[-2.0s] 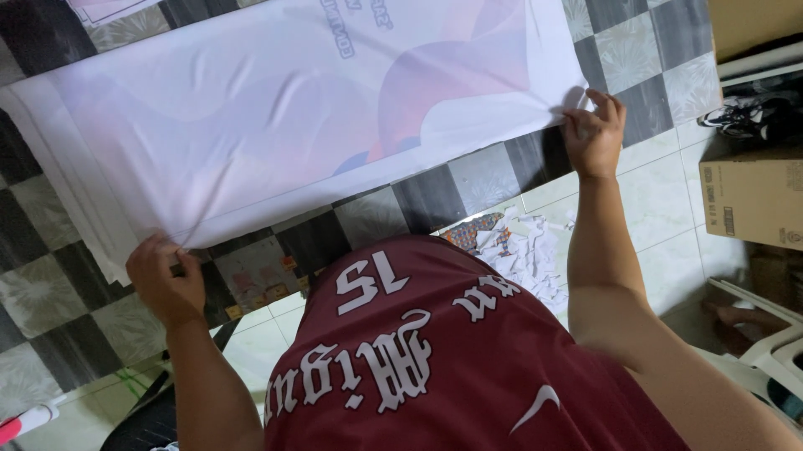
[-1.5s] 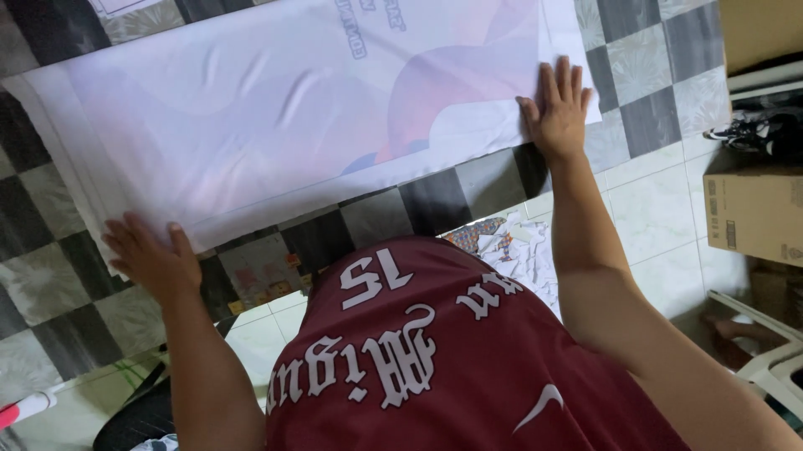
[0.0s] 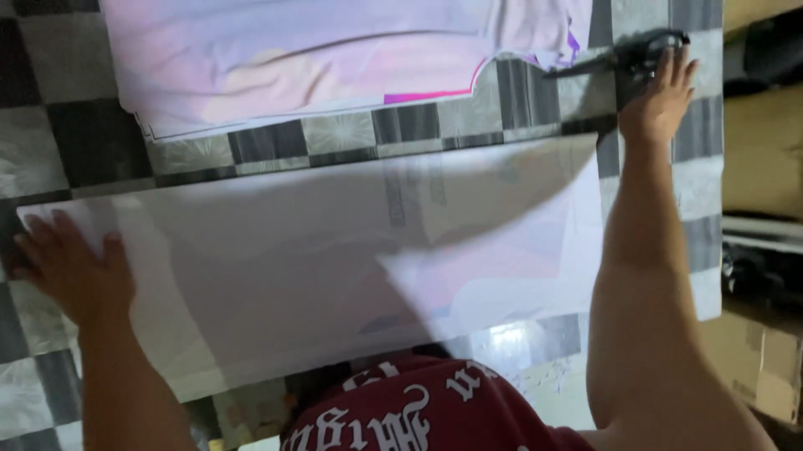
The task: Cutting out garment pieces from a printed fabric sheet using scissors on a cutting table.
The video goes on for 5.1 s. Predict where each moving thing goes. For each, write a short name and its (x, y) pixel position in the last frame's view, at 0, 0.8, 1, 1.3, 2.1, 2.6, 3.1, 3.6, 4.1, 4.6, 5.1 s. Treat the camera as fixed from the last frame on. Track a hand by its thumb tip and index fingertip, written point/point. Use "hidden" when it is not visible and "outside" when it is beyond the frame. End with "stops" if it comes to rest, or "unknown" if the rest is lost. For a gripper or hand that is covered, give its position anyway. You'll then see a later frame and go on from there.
large black scissors: (624, 58) (663, 149) (668, 180) (533, 291) outside outside outside outside outside (100, 428) (91, 409)
left hand: (111, 235)/(51, 213) (83, 300)/(23, 280) (92, 369)/(49, 351) (105, 411)/(93, 394) (95, 441)/(72, 435) (90, 440)/(70, 434) (85, 442)/(65, 438) (79, 447)/(62, 439) (74, 450)/(64, 437) (78, 446)/(63, 437) (74, 446)/(58, 441)
right hand: (649, 95)/(669, 47) (676, 178)/(685, 165) (658, 208)/(662, 200) (522, 316)/(529, 297) outside outside outside outside outside outside (67, 450)/(106, 442)

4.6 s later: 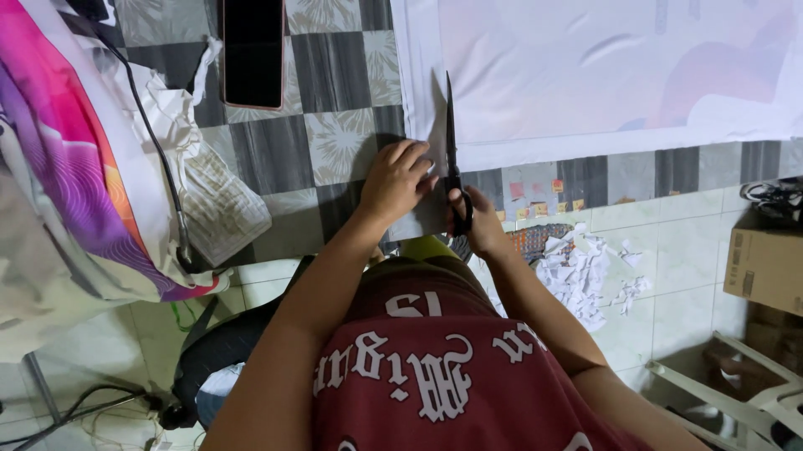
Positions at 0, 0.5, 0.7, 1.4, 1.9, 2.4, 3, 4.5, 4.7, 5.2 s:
large black scissors: (453, 163) (455, 139) (454, 128) (457, 119) (457, 110) (453, 87) (451, 51) (450, 45) (454, 48) (445, 34)
right hand: (449, 189)/(450, 204) (453, 163)/(449, 181) (448, 152)/(448, 175) (457, 143)/(452, 171) (459, 135)/(454, 154) (451, 111)/(450, 134) (453, 67)/(445, 103) (440, 63)/(442, 87) (445, 62)/(445, 88) (437, 45)/(439, 67)

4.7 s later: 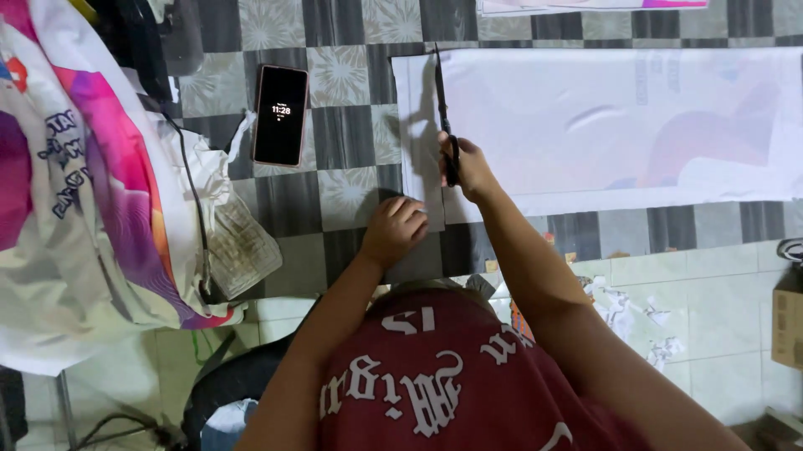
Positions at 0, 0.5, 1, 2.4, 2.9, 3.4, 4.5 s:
folded pastel printed fabric sheet: (615, 129) (615, 129) (615, 129) (615, 129) (678, 134) (686, 141) (721, 129)
large black scissors: (445, 120) (439, 109) (455, 181) outside outside (754, 219) outside
left hand: (430, 222)/(421, 220) (428, 223)/(416, 222) (417, 226)/(424, 217) (554, 130)/(539, 99) (618, 135)/(606, 101) (621, 125)/(608, 89) (667, 122)/(665, 86)
right hand: (437, 132)/(440, 151) (431, 118)/(436, 134) (436, 234)/(453, 222) (793, 144)/outside outside (751, 258)/(754, 260) outside

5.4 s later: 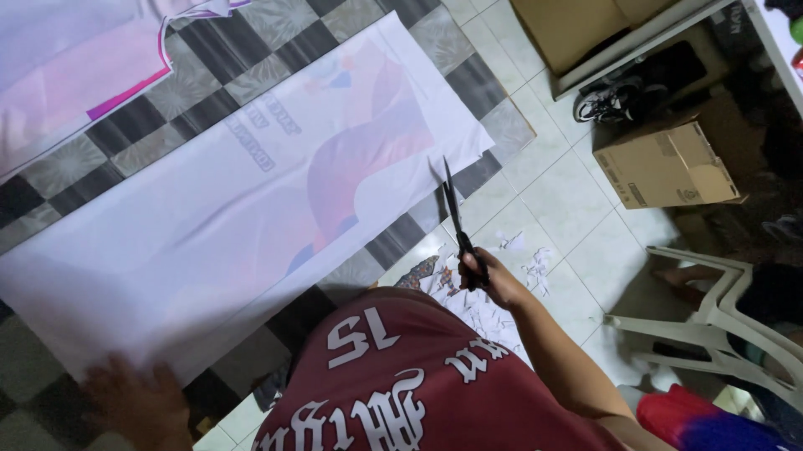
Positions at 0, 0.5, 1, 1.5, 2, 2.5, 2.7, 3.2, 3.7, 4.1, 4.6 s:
large black scissors: (460, 231) (470, 214) (470, 208) (464, 199) (456, 190) (451, 181) (448, 179) (439, 156) (436, 145) (434, 133) (429, 123)
right hand: (464, 256)/(464, 262) (474, 241)/(481, 248) (477, 234)/(484, 240) (469, 224)/(478, 228) (462, 215)/(473, 223) (453, 208)/(463, 212) (452, 205)/(461, 211) (443, 179)/(453, 190) (439, 168)/(450, 182) (433, 155)/(448, 165) (429, 140)/(440, 158)

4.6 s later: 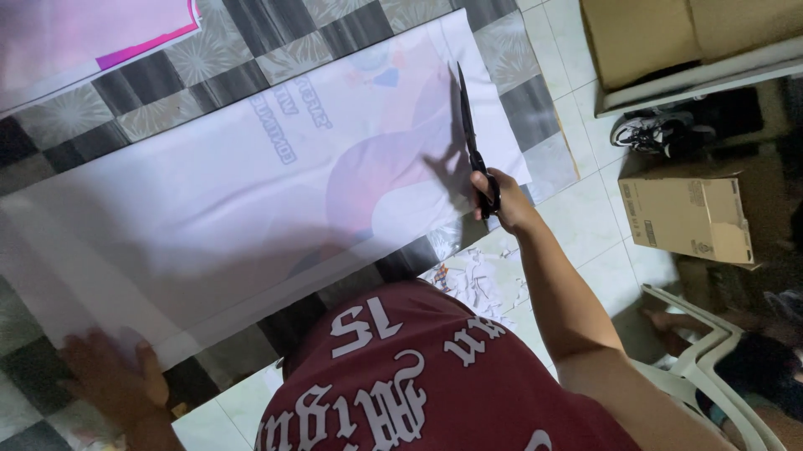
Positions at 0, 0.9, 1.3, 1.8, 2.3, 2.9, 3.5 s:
large black scissors: (476, 153) (469, 109) (467, 100) (502, 70) (525, 255) (569, 254) (517, 122)
narrow white fabric offcut: hidden hidden (486, 93) (479, 89) (512, 261) hidden hidden
left hand: (141, 348)/(89, 333) (143, 346)/(91, 329) (144, 346)/(91, 331) (141, 351)/(86, 338) (129, 363)/(77, 349) (205, 336)/(161, 332) (308, 290)/(270, 280)
right hand: (471, 173)/(477, 193) (467, 128)/(473, 152) (465, 120)/(473, 143) (473, 130)/(499, 122) (525, 295)/(535, 285) (555, 292)/(564, 281) (538, 156)/(542, 155)

